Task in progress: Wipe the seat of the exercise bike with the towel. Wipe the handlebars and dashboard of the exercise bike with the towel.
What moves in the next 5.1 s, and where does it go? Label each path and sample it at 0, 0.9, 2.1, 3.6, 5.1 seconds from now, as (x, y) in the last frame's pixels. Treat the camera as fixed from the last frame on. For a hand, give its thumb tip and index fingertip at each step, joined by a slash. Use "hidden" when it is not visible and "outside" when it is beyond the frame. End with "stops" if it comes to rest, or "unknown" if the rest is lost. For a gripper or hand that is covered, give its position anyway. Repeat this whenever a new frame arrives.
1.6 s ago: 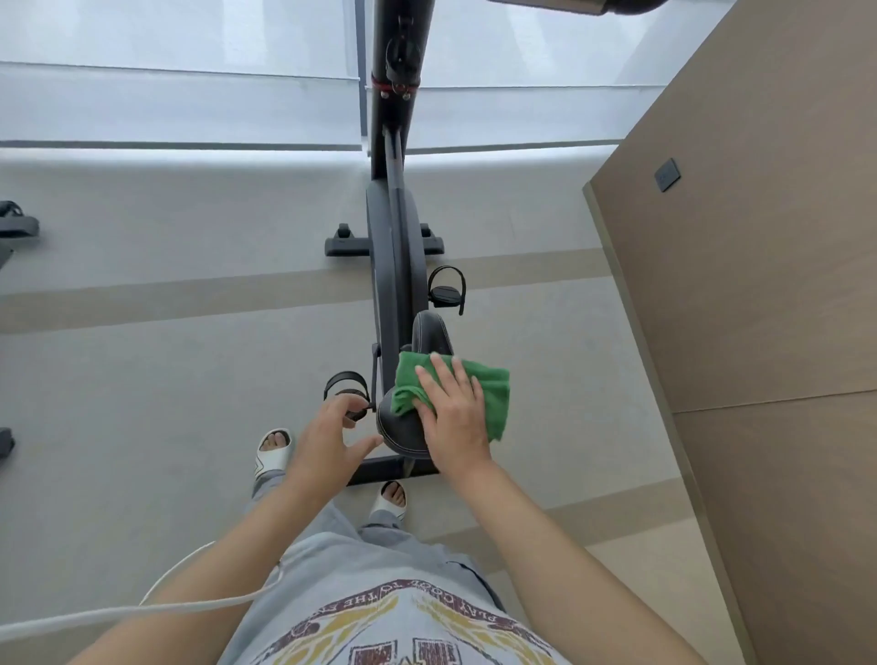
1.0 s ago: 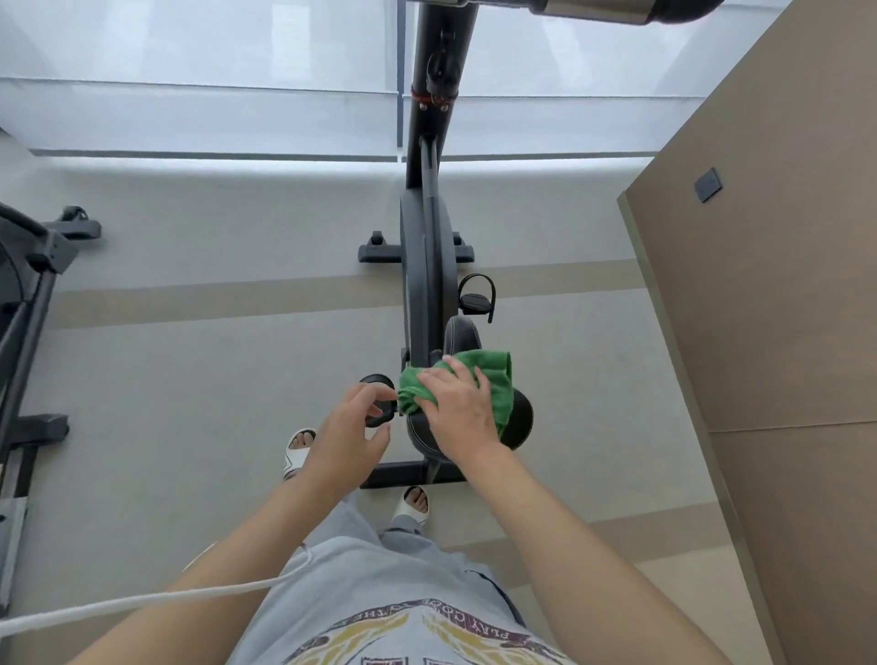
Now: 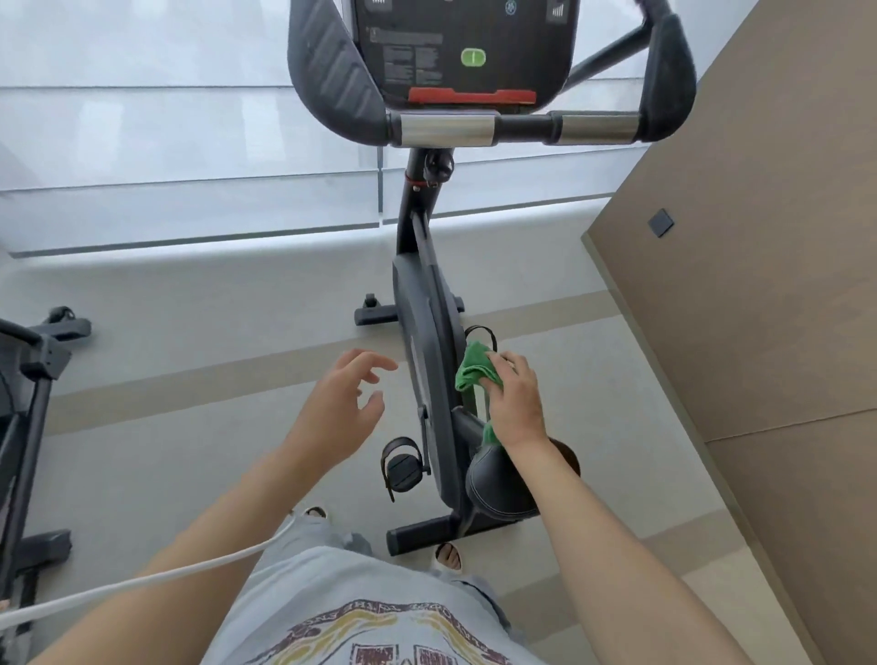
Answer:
green towel: (477, 370) (265, 109) outside outside outside
left hand: (376, 395)/(395, 374) (182, 163)/(189, 129) outside outside outside
right hand: (484, 382)/(487, 357) (277, 120)/(280, 63) outside outside outside

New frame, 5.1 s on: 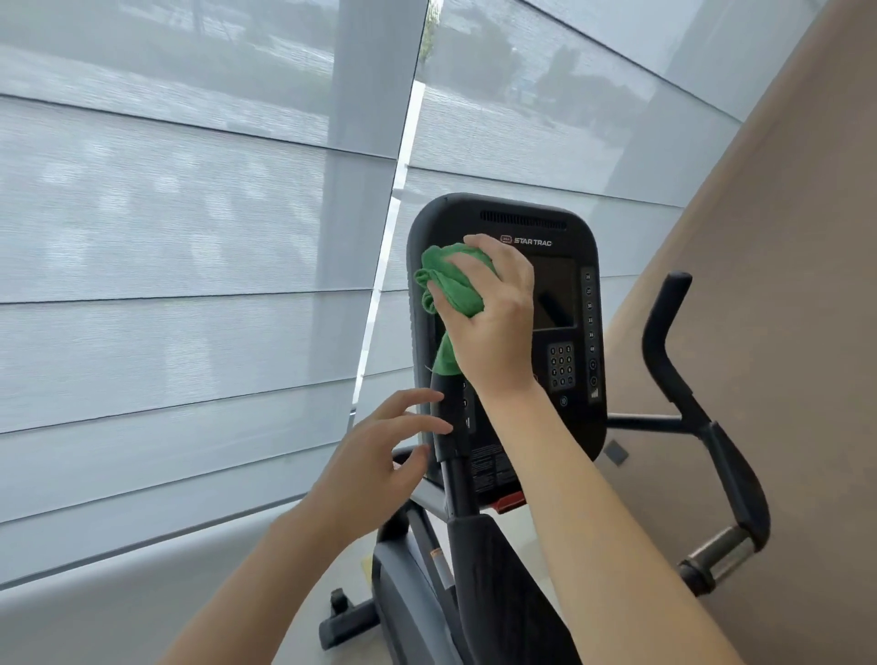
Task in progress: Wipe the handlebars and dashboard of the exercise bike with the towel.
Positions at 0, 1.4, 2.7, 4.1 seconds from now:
green towel: (455, 281) (450, 397) (504, 275) (489, 310)
left hand: (421, 445)/(455, 433) (363, 410)/(389, 413) (378, 375)/(402, 375) (412, 414)/(446, 424)
right hand: (437, 284)/(448, 263) (458, 418)/(444, 385) (426, 318)/(458, 319) (503, 306)/(517, 280)

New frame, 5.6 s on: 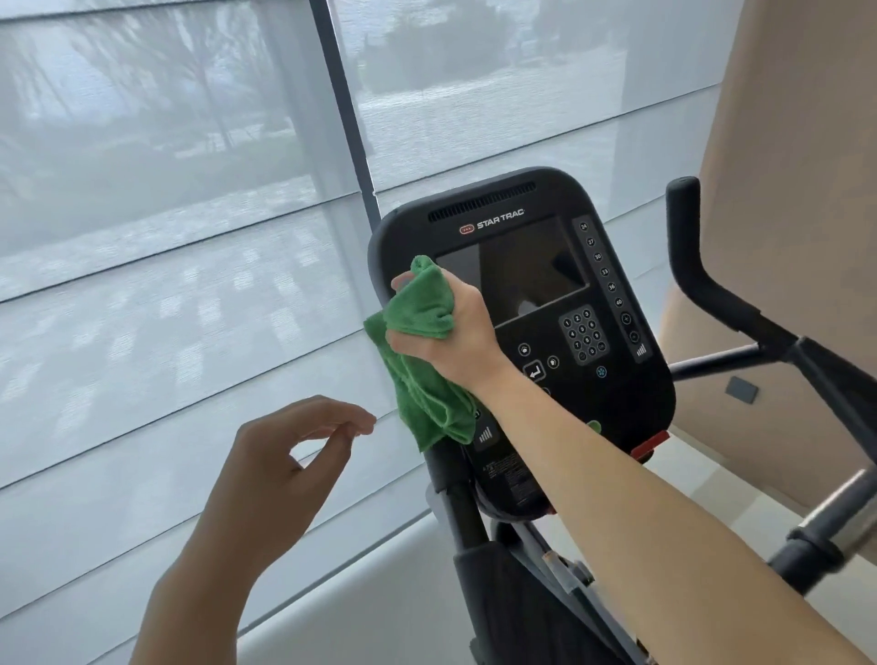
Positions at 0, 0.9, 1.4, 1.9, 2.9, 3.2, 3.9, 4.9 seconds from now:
green towel: (421, 343) (458, 491) (414, 472) (422, 438) (466, 508) (437, 485) (464, 517) (430, 493)
left hand: (341, 437)/(371, 432) (349, 481)/(372, 480) (421, 359)/(418, 287) (437, 362)/(438, 295) (429, 422)/(430, 395) (421, 426)/(430, 401) (417, 448)/(423, 417) (379, 442)/(419, 423)
right hand: (389, 340)/(406, 297) (446, 487)/(444, 412) (411, 497)/(403, 437) (423, 460)/(410, 394) (509, 520)/(444, 472) (468, 511)/(424, 452) (494, 537)/(452, 475) (465, 523)/(420, 462)

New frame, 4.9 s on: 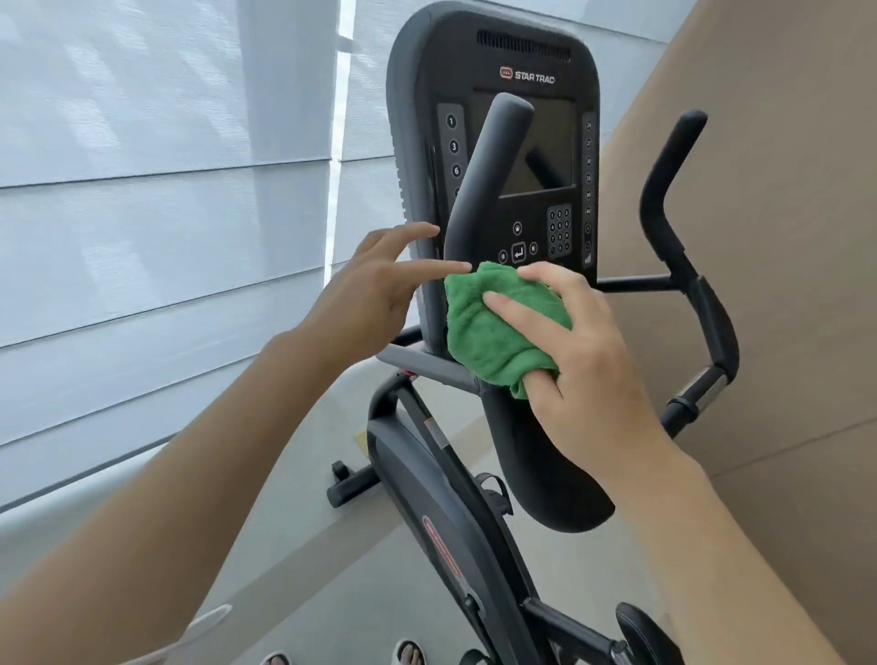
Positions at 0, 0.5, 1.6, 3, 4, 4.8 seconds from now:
green towel: (500, 329) (477, 387) (552, 453) (557, 476) (561, 450) (565, 468)
left hand: (398, 280)/(458, 268) (363, 284)/(462, 266) (470, 364)/(489, 342) (514, 412)/(517, 396) (520, 413)/(529, 393) (488, 416)/(520, 394)
right hand: (534, 358)/(494, 298) (512, 407)/(469, 389) (593, 473)/(543, 427) (564, 524)/(559, 449) (560, 488)/(575, 419) (572, 495)/(572, 431)

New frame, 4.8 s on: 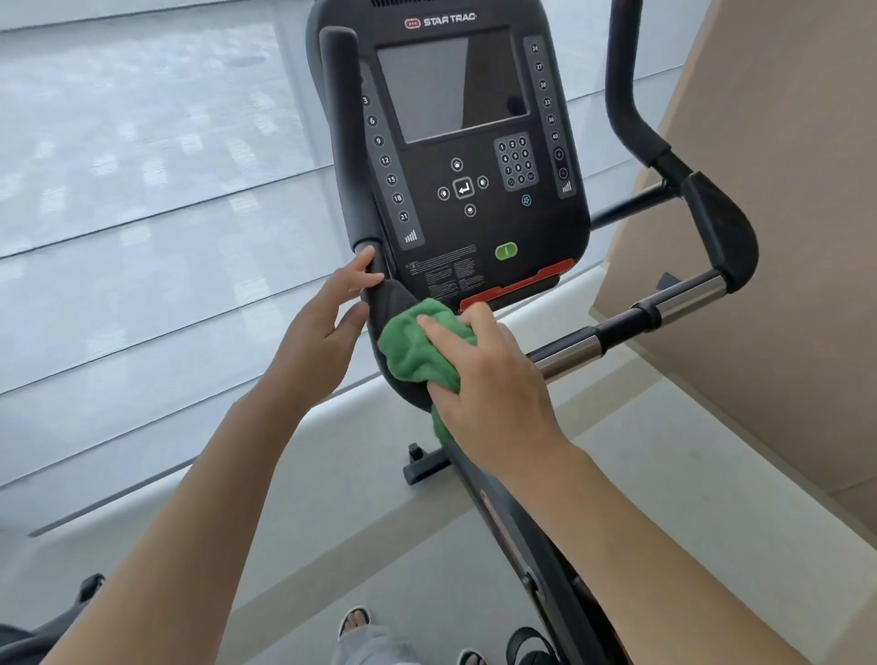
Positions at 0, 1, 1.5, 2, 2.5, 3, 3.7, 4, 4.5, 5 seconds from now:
green towel: (422, 347) (410, 255) (408, 276) (395, 240) (407, 293) (458, 340) (428, 335) (510, 349) (546, 350) (632, 299)
left hand: (359, 309)/(383, 286) (387, 355)/(379, 297) (399, 364)/(385, 320) (398, 362)/(379, 315) (399, 363)/(383, 323) (395, 365)/(377, 323) (397, 366)/(384, 325) (403, 366)/(418, 347) (462, 336)/(473, 345) (456, 335)/(467, 347)
right hand: (433, 373)/(427, 312) (423, 240)/(421, 192) (417, 282)/(409, 295) (418, 254)/(389, 182) (454, 306)/(390, 257) (504, 329)/(420, 303) (467, 368)/(420, 307) (564, 378)/(502, 310) (502, 359)/(501, 345) (608, 288)/(606, 310)

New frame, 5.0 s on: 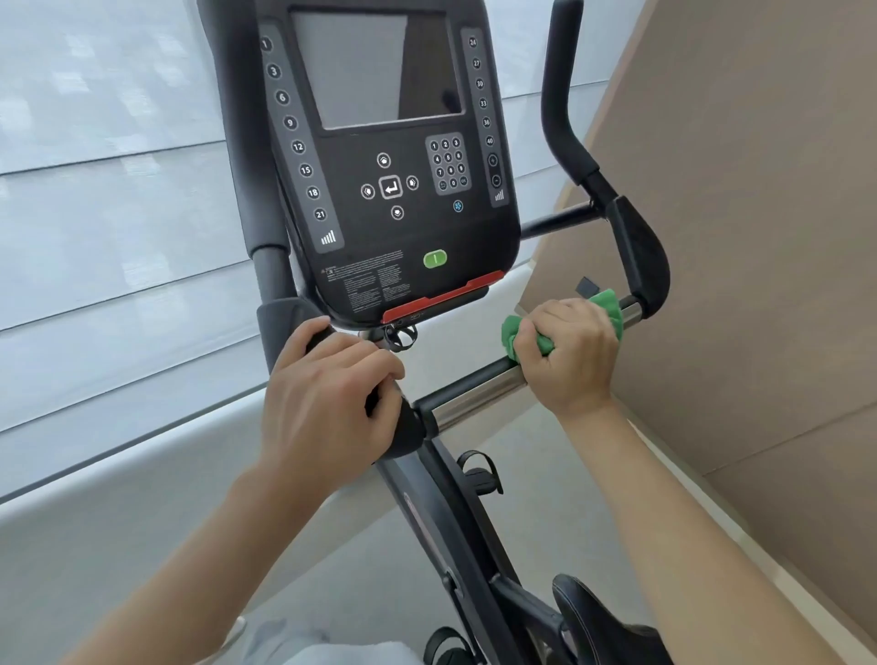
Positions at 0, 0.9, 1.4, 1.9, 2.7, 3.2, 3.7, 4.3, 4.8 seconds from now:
green towel: (559, 325) (463, 390) (619, 305) (595, 319) (472, 379) (597, 308) (521, 351) (534, 342) (523, 347)
left hand: (373, 366)/(386, 379) (381, 361)/(389, 377) (415, 362)/(393, 395) (414, 364)/(388, 395) (374, 376)/(373, 395) (376, 370)/(366, 396) (372, 372)/(376, 393) (358, 385)/(362, 393) (363, 386)/(367, 394)
right hand: (536, 312)/(533, 334) (433, 367)/(438, 359) (603, 276)/(602, 304) (545, 292)/(568, 333) (444, 357)/(459, 378) (587, 277)/(599, 308) (502, 315)/(521, 358) (545, 316)/(534, 331) (501, 316)/(525, 351)

